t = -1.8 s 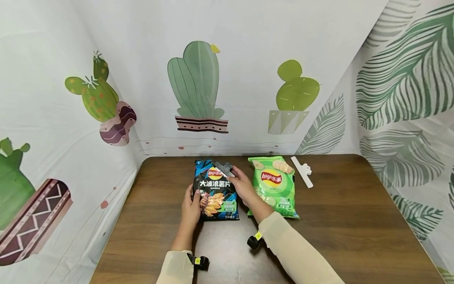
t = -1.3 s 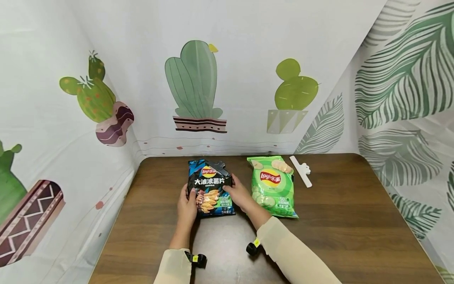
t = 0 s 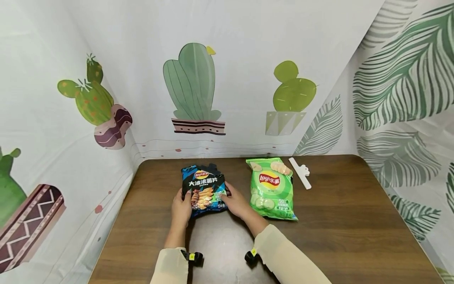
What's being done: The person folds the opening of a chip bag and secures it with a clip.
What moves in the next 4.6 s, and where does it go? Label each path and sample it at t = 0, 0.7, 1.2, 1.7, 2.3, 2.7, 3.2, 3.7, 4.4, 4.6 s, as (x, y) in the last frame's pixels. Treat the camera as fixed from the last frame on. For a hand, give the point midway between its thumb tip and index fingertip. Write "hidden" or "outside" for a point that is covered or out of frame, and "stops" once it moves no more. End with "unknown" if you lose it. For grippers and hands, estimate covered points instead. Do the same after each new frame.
left hand: (188, 189) (183, 190) (178, 193) (176, 190) (183, 188) (189, 187) (197, 186) (204, 185) (215, 187) (219, 188)
right hand: (225, 188) (224, 188) (224, 187) (225, 187) (226, 183) (227, 181) (232, 179) (237, 176) (248, 175) (251, 174)

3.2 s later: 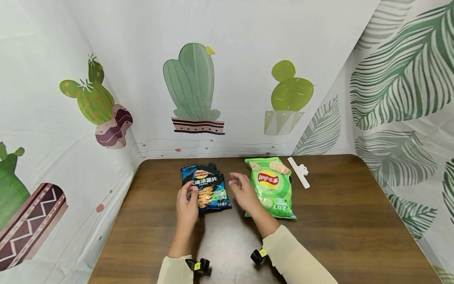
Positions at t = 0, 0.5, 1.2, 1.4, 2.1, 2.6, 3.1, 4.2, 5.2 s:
left hand: (196, 185) (203, 184) (215, 186) (218, 187) (226, 190) (231, 191) (237, 191) (246, 192) (249, 193)
right hand: (231, 178) (236, 176) (247, 174) (250, 173) (264, 172) (275, 173) (287, 172) (293, 180) (288, 182)

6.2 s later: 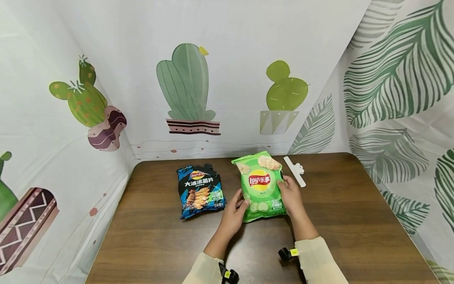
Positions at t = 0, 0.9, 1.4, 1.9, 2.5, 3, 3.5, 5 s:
green Lay's chip bag: (261, 186) (256, 183) (255, 183) (253, 184) (250, 189) (248, 193) stops
left hand: (246, 193) (241, 191) (222, 180) (219, 169) (232, 157) (238, 161) (238, 163) (236, 167)
right hand: (281, 179) (277, 174) (276, 173) (274, 172) (267, 175) stops

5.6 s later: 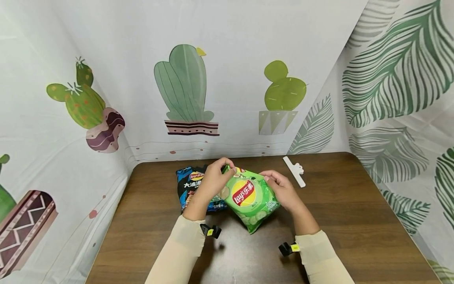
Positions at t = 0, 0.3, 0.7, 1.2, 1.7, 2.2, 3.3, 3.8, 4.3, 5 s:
right hand: (264, 177) (264, 176) (262, 178) (262, 179) (264, 175) (268, 174) (283, 166) (291, 162) (298, 160) (300, 164)

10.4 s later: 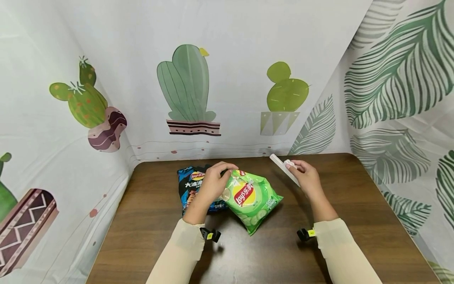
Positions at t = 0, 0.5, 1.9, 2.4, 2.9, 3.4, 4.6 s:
white bag clip: (285, 169) (282, 171) (274, 177) (273, 178) (270, 178) (267, 179) (266, 179)
right hand: (290, 164) (288, 165) (281, 174) (280, 174) (278, 174) (275, 175) (273, 175)

